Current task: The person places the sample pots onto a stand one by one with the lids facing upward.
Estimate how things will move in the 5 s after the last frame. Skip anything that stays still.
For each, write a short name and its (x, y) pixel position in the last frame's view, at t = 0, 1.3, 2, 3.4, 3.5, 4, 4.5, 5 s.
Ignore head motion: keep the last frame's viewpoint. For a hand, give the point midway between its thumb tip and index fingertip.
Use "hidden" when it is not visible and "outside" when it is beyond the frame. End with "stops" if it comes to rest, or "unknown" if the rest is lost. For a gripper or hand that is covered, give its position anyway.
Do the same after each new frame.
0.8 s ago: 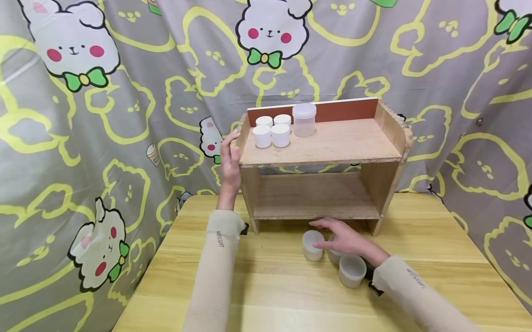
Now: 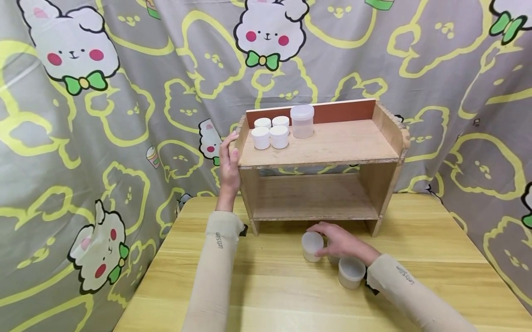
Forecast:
translucent plastic sample pot: (313, 246) (311, 234) (310, 225) (316, 195) (316, 193) (316, 167) (317, 139) (311, 128)
right hand: (313, 245) (310, 233) (310, 223) (319, 191) (319, 189) (320, 162) (319, 130) (311, 120)

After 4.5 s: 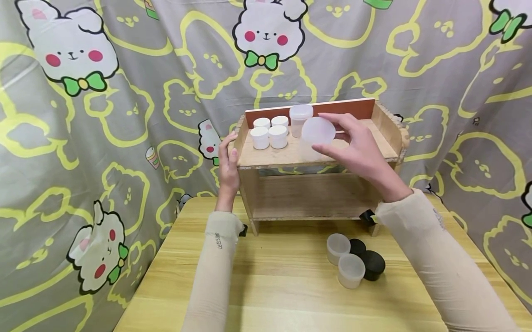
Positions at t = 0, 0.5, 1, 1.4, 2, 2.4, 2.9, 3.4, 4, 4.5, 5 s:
translucent plastic sample pot: (316, 138) (309, 128) (306, 128) (306, 129) (306, 131) stops
right hand: (317, 130) (309, 119) (307, 118) (308, 118) (308, 120) (308, 120) (307, 121) (309, 122) (323, 132) (329, 177) (339, 223)

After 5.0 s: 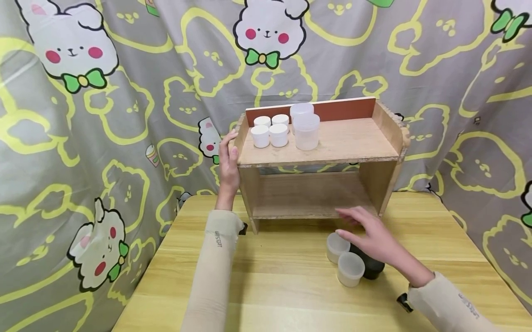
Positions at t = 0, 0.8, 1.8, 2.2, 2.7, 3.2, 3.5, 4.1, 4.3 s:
translucent plastic sample pot: (350, 268) (350, 268) (349, 269) (350, 265) (349, 253) (349, 235) (354, 222) (349, 190) (348, 180)
right hand: (339, 222) (348, 260) (350, 270) (350, 263) (350, 250) (352, 233) (358, 221) (355, 189) (355, 178)

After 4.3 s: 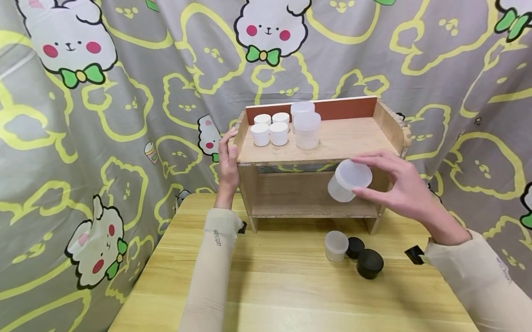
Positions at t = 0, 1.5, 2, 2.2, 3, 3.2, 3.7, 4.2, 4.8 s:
translucent plastic sample pot: (350, 180) (337, 107) (333, 107) (332, 109) (327, 116) stops
right hand: (356, 178) (339, 96) (334, 93) (334, 96) (329, 105) stops

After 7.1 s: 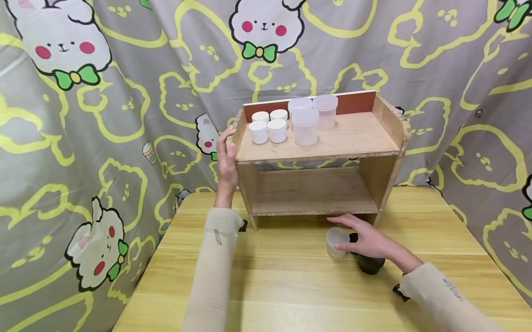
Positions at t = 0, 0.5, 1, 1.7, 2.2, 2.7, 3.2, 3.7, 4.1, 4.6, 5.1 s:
translucent plastic sample pot: (338, 243) (337, 242) (337, 240) (336, 233) (337, 226) (337, 217) (338, 204) (336, 185) (337, 161) (342, 134) (340, 123)
right hand: (333, 234) (333, 242) (333, 239) (331, 230) (331, 222) (331, 212) (331, 197) (329, 177) (331, 151) (335, 120) (335, 105)

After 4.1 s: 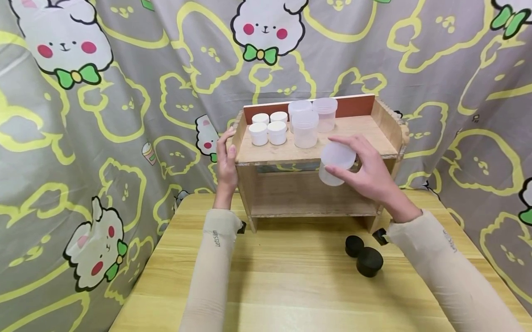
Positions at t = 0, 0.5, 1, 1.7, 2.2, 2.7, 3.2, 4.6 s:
translucent plastic sample pot: (337, 163) (342, 136) (340, 125) (333, 128) stops
right hand: (331, 153) (335, 123) (335, 108) (331, 112) (334, 112) (334, 113) (334, 113) (341, 133)

